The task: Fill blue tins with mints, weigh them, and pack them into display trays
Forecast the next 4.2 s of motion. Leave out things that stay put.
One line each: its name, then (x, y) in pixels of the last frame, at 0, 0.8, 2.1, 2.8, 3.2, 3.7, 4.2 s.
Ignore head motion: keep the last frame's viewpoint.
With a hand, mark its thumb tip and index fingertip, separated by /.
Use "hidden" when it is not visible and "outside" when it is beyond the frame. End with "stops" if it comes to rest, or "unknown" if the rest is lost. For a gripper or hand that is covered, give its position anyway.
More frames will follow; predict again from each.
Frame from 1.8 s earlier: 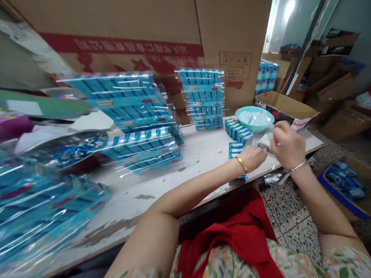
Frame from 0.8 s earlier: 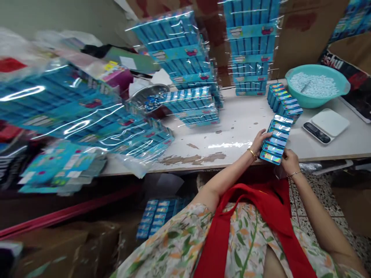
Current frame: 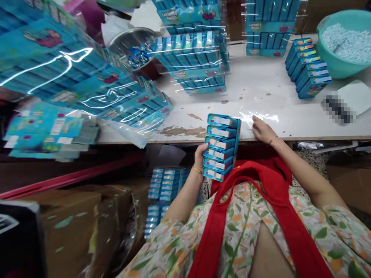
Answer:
filled blue display tray: (221, 147) (245, 142) (248, 139) (252, 135) (252, 130) stops
clear plastic bag: (255, 120) (263, 112) (275, 114) (282, 106) (284, 100) (275, 100) (275, 92)
left hand: (209, 144)/(218, 142) (240, 138)/(244, 132) (243, 134)/(246, 129) (253, 126)/(253, 127) (252, 115)/(251, 113) (260, 104)/(257, 107) (262, 103)/(254, 109)
right hand: (253, 130)/(250, 127) (260, 117)/(258, 120) (262, 129)/(257, 120) (272, 120)/(267, 99) (277, 117)/(276, 96) (282, 110)/(279, 113) (280, 113)/(277, 116)

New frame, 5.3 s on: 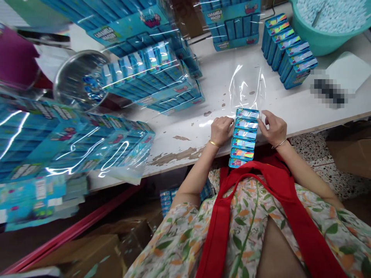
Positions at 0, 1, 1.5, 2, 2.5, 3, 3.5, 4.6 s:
filled blue display tray: (244, 138) (239, 146) (239, 149) (257, 130) (261, 127) (267, 119) (273, 117) (189, 59)
clear plastic bag: (247, 91) (235, 127) (237, 143) (256, 130) (261, 127) (266, 120) (272, 118) (187, 47)
left hand: (234, 123)/(232, 127) (229, 161)/(226, 167) (241, 183)/(240, 182) (225, 129)/(221, 123) (233, 129)/(231, 131) (240, 121)/(238, 124) (248, 118)/(244, 124) (28, 4)/(60, 26)
right hand: (259, 121)/(259, 115) (257, 153)/(259, 156) (262, 169)/(267, 171) (294, 129)/(291, 133) (289, 128)/(292, 133) (301, 117)/(303, 124) (315, 112)/(309, 119) outside

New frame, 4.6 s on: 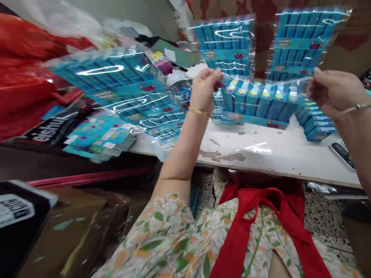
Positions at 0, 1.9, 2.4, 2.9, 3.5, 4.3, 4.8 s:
filled blue display tray: (260, 102) (219, 87) stops
clear plastic bag: (261, 97) (219, 85) stops
foldable blue and white cardboard tray: hidden (31, 125) (164, 143) (278, 160) (284, 152) (285, 152) (283, 154)
left hand: (219, 73)/(220, 79) (17, 135)/(13, 134) unknown

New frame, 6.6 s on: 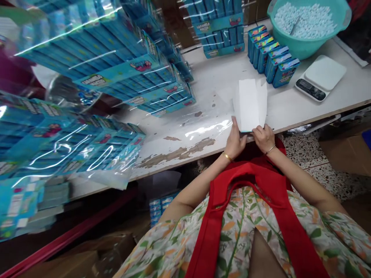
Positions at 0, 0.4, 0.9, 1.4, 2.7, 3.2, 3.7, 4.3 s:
foldable blue and white cardboard tray: (251, 106) (252, 106) (254, 108) (256, 131) (261, 131) (258, 121) (262, 119) (265, 119)
left hand: (245, 134)/(237, 114) (250, 132)/(256, 119) (261, 137)/(264, 129) (261, 112)/(262, 112) (259, 117)/(260, 118) (256, 131)/(259, 128) (258, 131)/(261, 122) (259, 126)/(259, 123)
right hand: (251, 132)/(252, 134) (254, 133)/(252, 136) (268, 127)/(269, 114) (282, 129)/(272, 123) (278, 122)/(273, 121) (277, 111)/(270, 108) (273, 130)/(271, 122) (272, 127)/(271, 120)

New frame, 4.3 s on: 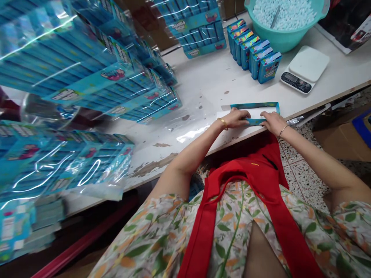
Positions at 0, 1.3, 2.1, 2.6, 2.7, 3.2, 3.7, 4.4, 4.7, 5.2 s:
foldable blue and white cardboard tray: (254, 115) (252, 117) (251, 116) (251, 111) (250, 111) (250, 110) (251, 111) (251, 119) (256, 120) (270, 113)
left hand: (248, 123)/(248, 120) (232, 126)/(239, 125) (248, 134)/(248, 136) (250, 131)/(251, 124) (251, 131)/(251, 125) (252, 135)/(253, 135) (254, 134)/(254, 135) (243, 121)/(236, 101) (249, 126)/(242, 103) (275, 72)/(266, 39)
right hand: (261, 123)/(261, 116) (246, 139)/(250, 136) (263, 143)/(255, 133) (258, 132)/(259, 120) (256, 136)/(256, 125) (257, 135)/(254, 133) (257, 134)/(258, 118) (260, 127)/(261, 114) (264, 126)/(265, 115) (279, 116)/(283, 105)

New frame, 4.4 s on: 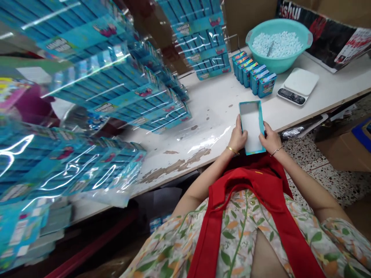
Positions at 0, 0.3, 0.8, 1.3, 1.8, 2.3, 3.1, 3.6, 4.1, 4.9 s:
foldable blue and white cardboard tray: (252, 127) (257, 127) (273, 119) (273, 120) (269, 126) (265, 122) (264, 122) (255, 118) (254, 113) (251, 114)
bunch of blue mint tins: (263, 81) (263, 81) (264, 81) (267, 84) (277, 94) (276, 92) (275, 85) stops
bunch of blue mint tins: (247, 69) (247, 69) (247, 69) (247, 69) (247, 69) (247, 69) (244, 80) (258, 113) (257, 115) (251, 116)
left hand: (245, 129)/(238, 112) (250, 133)/(244, 113) (272, 87)/(262, 63) (267, 97)/(265, 69) (263, 112)/(264, 77) (268, 111)/(269, 85) (247, 85)/(235, 62) (255, 131)/(250, 100) (258, 133)/(260, 110) (185, 138)/(186, 139)
right hand: (260, 134)/(261, 123) (264, 133)/(265, 124) (278, 124)/(281, 115) (277, 126)/(280, 115) (273, 125)/(275, 114) (270, 123)/(271, 112) (270, 122)/(272, 111) (261, 118)/(262, 109) (262, 121)/(264, 110) (230, 157)/(237, 159)

